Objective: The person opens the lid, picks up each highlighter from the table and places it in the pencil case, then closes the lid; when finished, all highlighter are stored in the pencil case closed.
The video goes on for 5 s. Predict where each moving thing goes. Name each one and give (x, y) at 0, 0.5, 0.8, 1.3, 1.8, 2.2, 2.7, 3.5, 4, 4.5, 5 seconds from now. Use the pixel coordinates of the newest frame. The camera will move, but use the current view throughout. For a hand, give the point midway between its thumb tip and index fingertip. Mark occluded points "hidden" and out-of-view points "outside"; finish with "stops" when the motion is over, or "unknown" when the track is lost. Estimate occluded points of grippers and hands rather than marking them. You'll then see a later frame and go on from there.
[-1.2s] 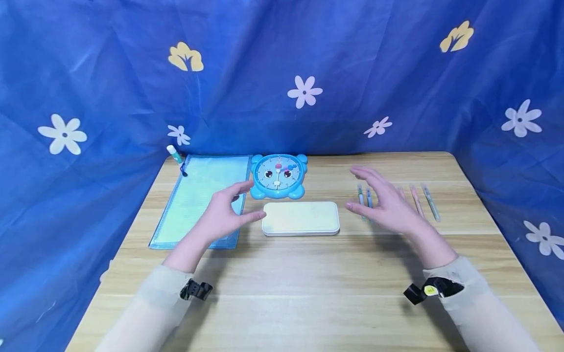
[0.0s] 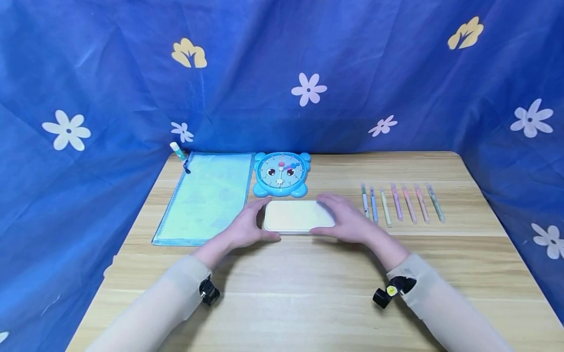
right hand: (299, 214) (293, 217) (292, 217) (291, 217) (295, 212) (313, 204) (319, 188) (317, 173) stops

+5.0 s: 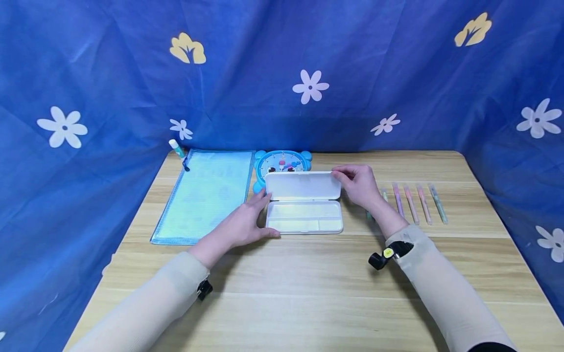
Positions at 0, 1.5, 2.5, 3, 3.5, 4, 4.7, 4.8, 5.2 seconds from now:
green highlighter: (369, 216) (369, 216) (367, 202) (362, 203) (360, 198) (365, 191) (341, 186) (336, 186) (320, 193)
right hand: (317, 172) (341, 170) (352, 195) (348, 201) (348, 199) (348, 190) (325, 186) (320, 187) (303, 194)

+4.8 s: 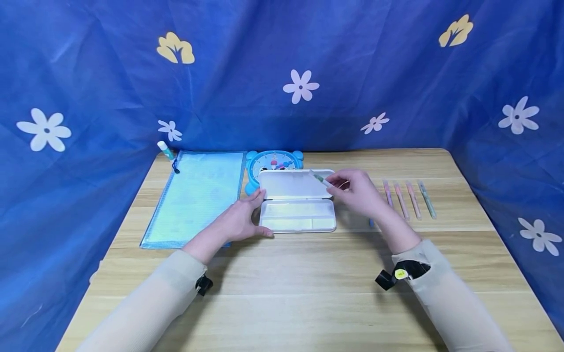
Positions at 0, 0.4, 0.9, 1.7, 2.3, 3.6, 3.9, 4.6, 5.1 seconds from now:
green highlighter: (329, 184) (313, 192) (296, 202) (288, 214) stops
blue highlighter: (372, 222) (372, 222) (372, 222) (372, 222) (372, 222) (372, 222) (372, 222) (372, 206) (368, 208)
right hand: (312, 186) (295, 193) (283, 204) (278, 214) (287, 206) (351, 190) (357, 198) (358, 215) (358, 215)

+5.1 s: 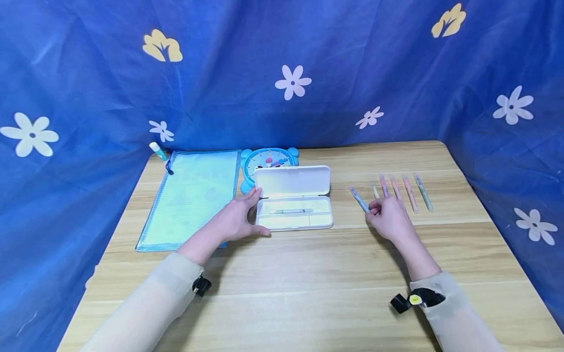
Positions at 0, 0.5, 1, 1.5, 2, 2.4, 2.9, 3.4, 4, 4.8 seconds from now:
blue highlighter: (363, 204) (366, 194) (352, 179) (316, 181) (294, 191) (289, 203) (289, 208) stops
right hand: (355, 211) (358, 201) (345, 187) (310, 186) (289, 193) (285, 204) (284, 209) (287, 205) (325, 193) (370, 200)

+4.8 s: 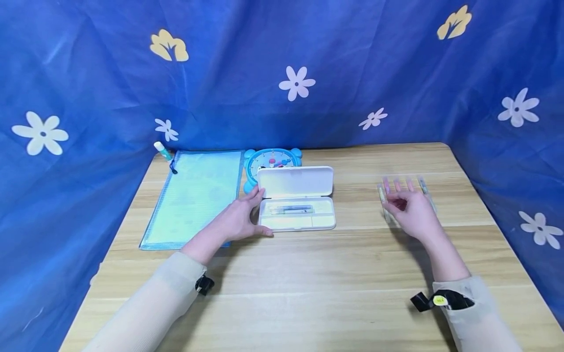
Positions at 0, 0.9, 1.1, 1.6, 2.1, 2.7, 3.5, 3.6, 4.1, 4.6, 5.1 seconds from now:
yellow highlighter: (384, 202) (379, 200) (376, 195) (362, 182) (329, 181) (299, 196) (287, 203) stops
right hand: (372, 201) (371, 208) (368, 204) (354, 188) (323, 184) (294, 196) (284, 204) (284, 204) (286, 204) (288, 204) (305, 196)

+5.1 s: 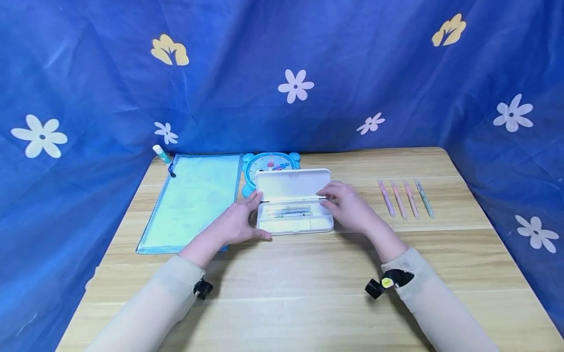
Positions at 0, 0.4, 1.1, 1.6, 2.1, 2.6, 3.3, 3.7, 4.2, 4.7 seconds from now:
purple highlighter with pink cap: (387, 198) hidden hidden (386, 198) (385, 199) (380, 187) (352, 180) (327, 187) (305, 197) (289, 203)
right hand: (304, 199) (328, 193) (366, 192) (374, 200) (372, 203) (370, 194) (342, 184) (316, 190) (293, 197) (281, 204)

